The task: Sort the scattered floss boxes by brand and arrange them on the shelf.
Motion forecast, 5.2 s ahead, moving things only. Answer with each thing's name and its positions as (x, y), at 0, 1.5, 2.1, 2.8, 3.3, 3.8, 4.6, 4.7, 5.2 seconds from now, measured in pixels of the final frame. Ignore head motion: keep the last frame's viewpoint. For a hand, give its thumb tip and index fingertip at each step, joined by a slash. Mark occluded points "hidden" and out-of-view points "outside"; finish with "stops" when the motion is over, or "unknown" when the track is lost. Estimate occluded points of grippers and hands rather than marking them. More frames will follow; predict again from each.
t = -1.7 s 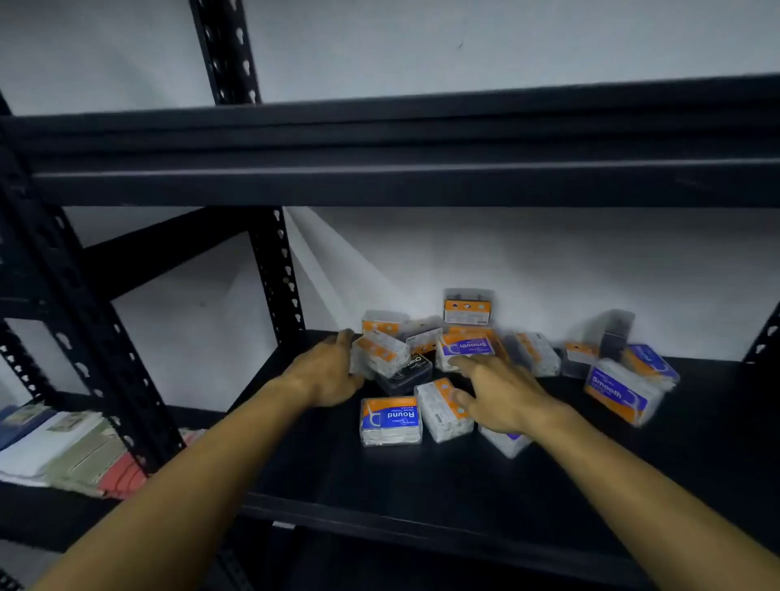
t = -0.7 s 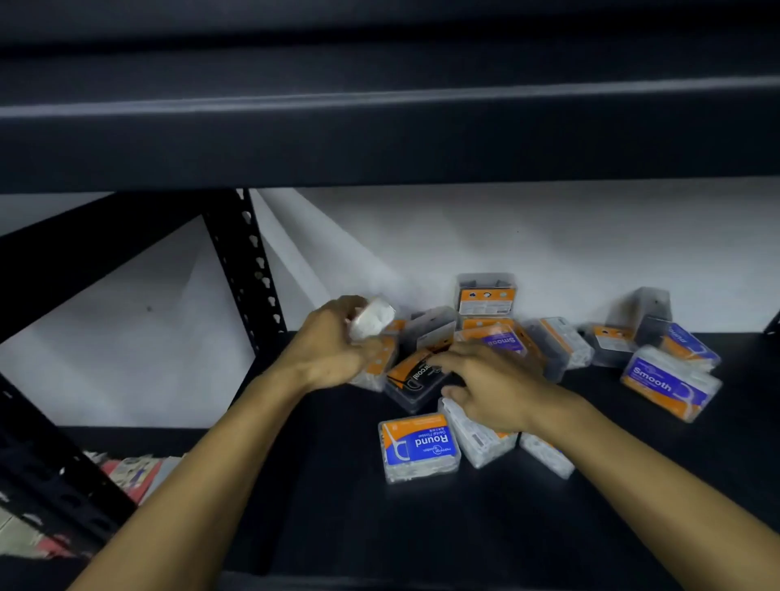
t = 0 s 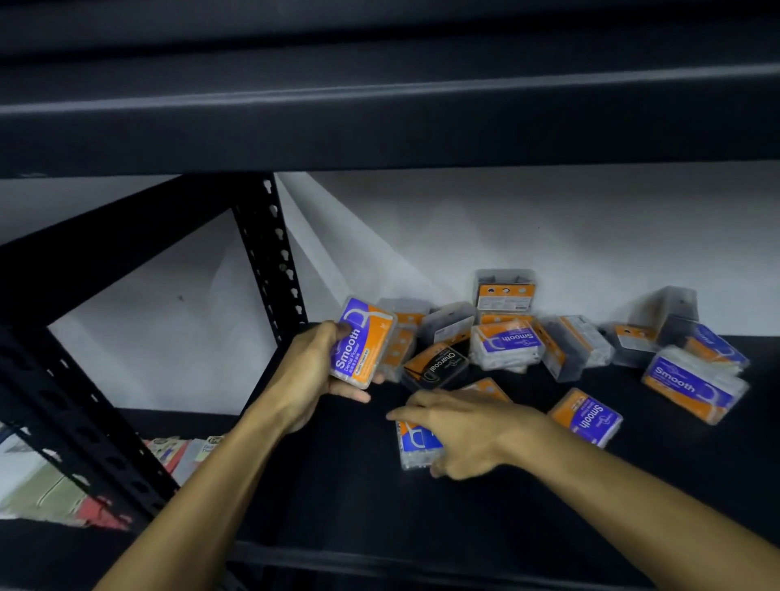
purple Smooth floss box: (361, 342) (434, 385) (428, 390) (425, 388) (486, 360) (720, 466) (747, 467) (750, 470) (754, 470)
blue Round floss box: (418, 444) (518, 482) (516, 472) (507, 461) (549, 466) stops
left hand: (345, 327)/(369, 341) (429, 355)/(432, 372) (422, 359)/(428, 370) (421, 358)/(426, 369) (477, 328)/(476, 347) (720, 473)/(692, 436) (730, 484)/(715, 429) (733, 485)/(718, 430) (736, 486)/(722, 429)
right hand: (430, 465)/(383, 406) (520, 496)/(533, 454) (517, 482)/(529, 445) (506, 470)/(519, 425) (561, 464)/(582, 411) outside outside stops

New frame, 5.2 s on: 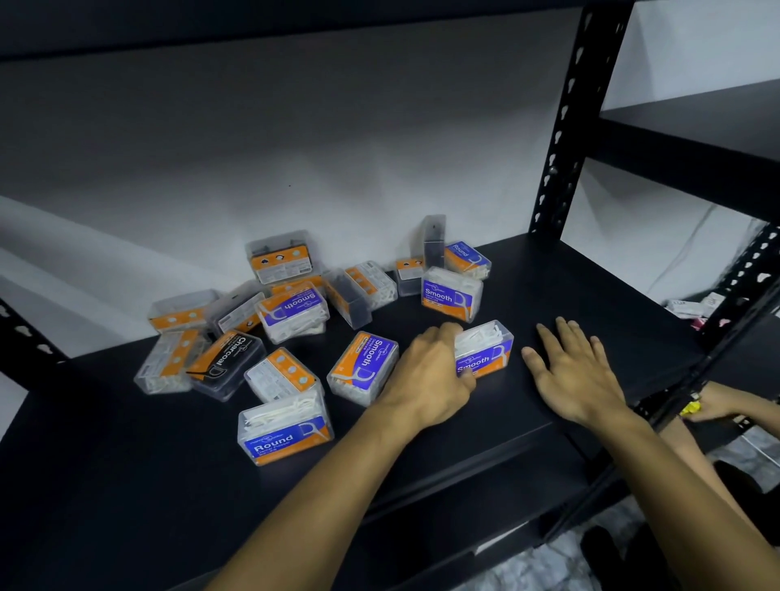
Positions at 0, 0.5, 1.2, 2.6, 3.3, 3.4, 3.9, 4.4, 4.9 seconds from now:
purple Smooth floss box: (363, 367) (363, 367) (366, 352) (430, 306) (447, 317) (452, 317) (461, 317) stops
purple Smooth floss box: (451, 295) (451, 295) (448, 294) (547, 299) (533, 336) stops
left hand: (472, 368)/(461, 326) (395, 315)/(375, 286) (402, 313)/(380, 287) (417, 282)/(408, 284) (438, 318)/(432, 306) (442, 319)/(441, 309) (451, 321)/(447, 306) (451, 321)/(448, 304) (452, 314)/(441, 296)
right hand: (528, 347)/(541, 321) (540, 321)/(545, 311) (442, 289)/(449, 272) (565, 303)/(536, 283) (552, 334)/(517, 312) (551, 333)/(514, 308) (546, 332)/(514, 306) (549, 331)/(514, 300) (549, 334)/(517, 283)

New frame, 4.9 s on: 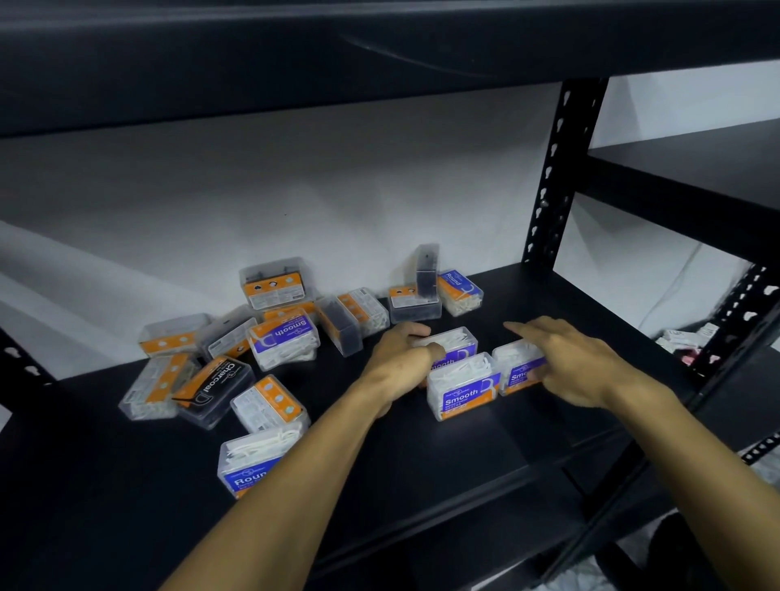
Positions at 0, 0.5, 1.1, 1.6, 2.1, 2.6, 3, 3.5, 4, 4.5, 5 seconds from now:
purple Smooth floss box: (269, 405) (269, 405) (269, 405) (252, 404) (231, 362) (267, 319) (281, 317) (241, 324) (205, 352) (204, 357) (231, 348)
black Charcoal floss box: (213, 390) (213, 390) (213, 390) (214, 380) (213, 376) (195, 344) (160, 352) (61, 386) (73, 503) (73, 514) (60, 519)
left hand: (441, 346)/(431, 326) (368, 321)/(371, 314) (182, 374)/(180, 372) (216, 399)/(199, 350) (221, 408)/(207, 354) (204, 361)/(178, 340) (140, 369)/(156, 335) (43, 373)/(61, 364) (66, 525)/(84, 470) (52, 535)/(81, 472) (76, 516)/(76, 423)
right hand: (538, 368)/(507, 315) (508, 312)/(473, 275) (260, 367)/(273, 368) (225, 420)/(261, 394) (225, 358)/(223, 333) (289, 289)/(247, 306) (264, 285)/(271, 299) (248, 322)/(241, 301) (207, 331)/(223, 320) (226, 343)/(236, 324) (250, 337)/(259, 304)

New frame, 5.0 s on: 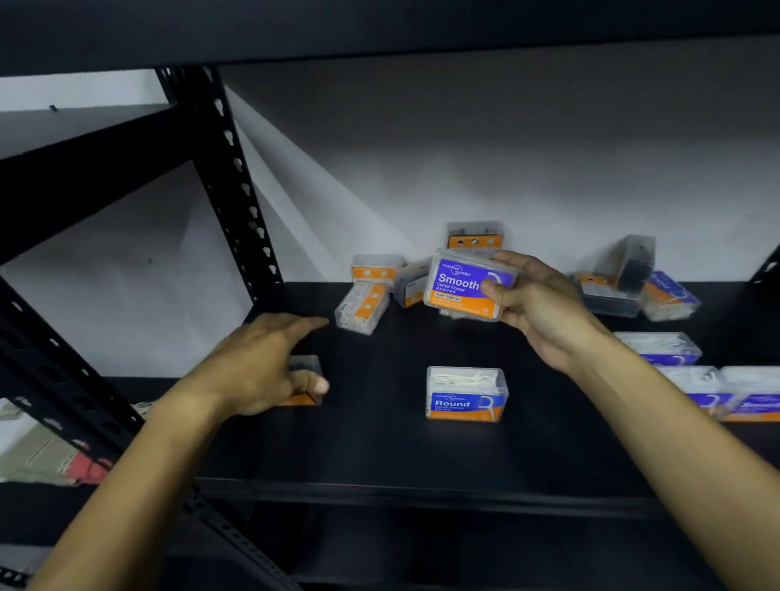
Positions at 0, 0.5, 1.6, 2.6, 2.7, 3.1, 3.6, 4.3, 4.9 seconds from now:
purple Smooth floss box: (469, 286) (646, 249) (709, 345) (711, 351) (711, 351) (710, 352) (745, 349) stops
black Charcoal floss box: (301, 381) (278, 380) stops
purple Smooth floss box: (469, 294) (469, 294) (469, 294) (469, 294) (469, 294) (469, 294) (485, 289) (483, 295) (436, 297)
left hand: (327, 382)/(328, 314) (601, 391)/(585, 381) (621, 421)/(585, 368) (622, 422)/(585, 369) (622, 423)/(584, 369) (616, 419)/(579, 378) (508, 289)/(474, 258) (491, 316)/(480, 266) (474, 275)/(453, 262)
right hand: (480, 282)/(488, 255) (665, 246)/(685, 221) (750, 349)/(739, 328) (747, 352)/(730, 334) (746, 350)/(728, 335) (743, 350)/(721, 324) (610, 291)/(580, 273) (564, 299)/(528, 271) (544, 299)/(502, 279)

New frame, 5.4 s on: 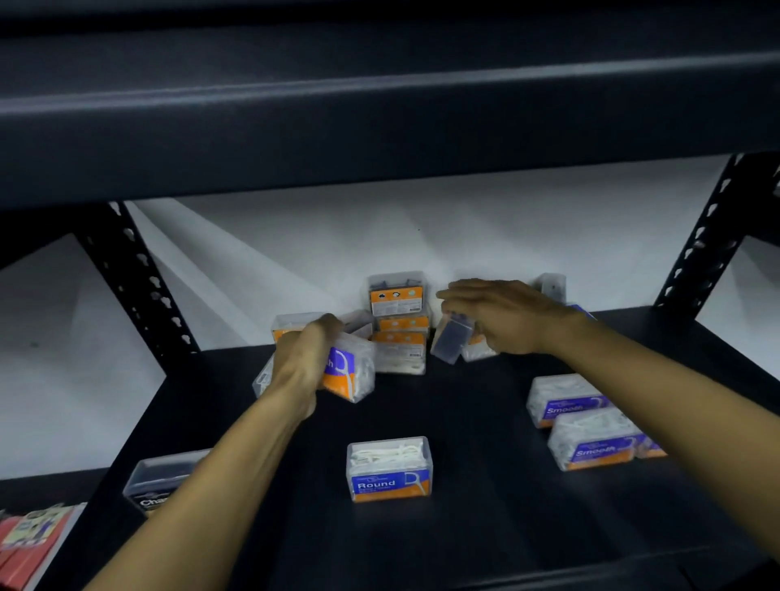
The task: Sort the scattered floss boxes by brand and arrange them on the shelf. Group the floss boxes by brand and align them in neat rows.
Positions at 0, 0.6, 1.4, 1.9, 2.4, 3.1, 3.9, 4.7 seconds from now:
purple Smooth floss box: (344, 367) (335, 342) (135, 383) (118, 398) (139, 394) (275, 334) (512, 312) (555, 346)
black Charcoal floss box: (453, 338) (442, 310) (294, 430) (281, 463) (280, 462) (283, 469) stops
left hand: (343, 326)/(353, 323) (328, 309)/(333, 326) (133, 361)/(122, 370) (129, 389)/(85, 385) (144, 383)/(108, 378) (269, 323)/(262, 316) (514, 309)/(500, 280) (559, 346)/(552, 329)
right hand: (479, 330)/(446, 311) (440, 305)/(434, 288) (263, 449)/(272, 411) (245, 490)/(256, 456) (243, 492)/(253, 456) (356, 407)/(356, 357) (532, 454)/(528, 420) (735, 424)/(749, 404)

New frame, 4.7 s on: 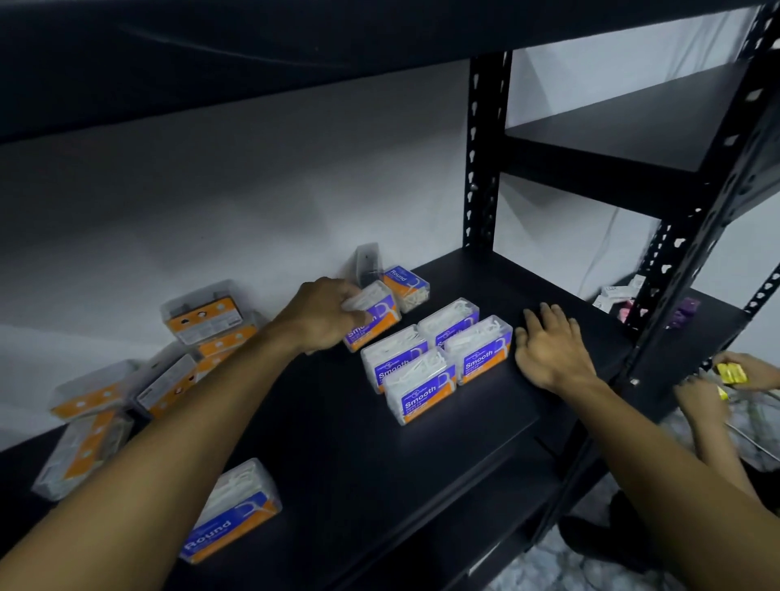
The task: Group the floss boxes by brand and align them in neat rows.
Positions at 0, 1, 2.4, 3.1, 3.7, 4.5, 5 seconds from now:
purple Smooth floss box: (370, 314) (387, 322) (378, 327) stops
black Charcoal floss box: (368, 262) (368, 262) (336, 263) (305, 282) (246, 316) outside outside
blue Round floss box: (405, 288) (405, 288) (405, 288) (401, 285) (359, 259) (183, 375) (183, 409)
left hand: (372, 313)/(367, 299) (389, 325)/(382, 313) (337, 268)/(341, 265) (302, 292)/(304, 282) (237, 330)/(244, 306) outside outside
right hand: (522, 327)/(530, 308) (520, 328)/(529, 307) (401, 265)/(414, 270) (394, 307)/(410, 284) (358, 294)/(360, 241) (173, 410)/(157, 381) (158, 405)/(144, 385)

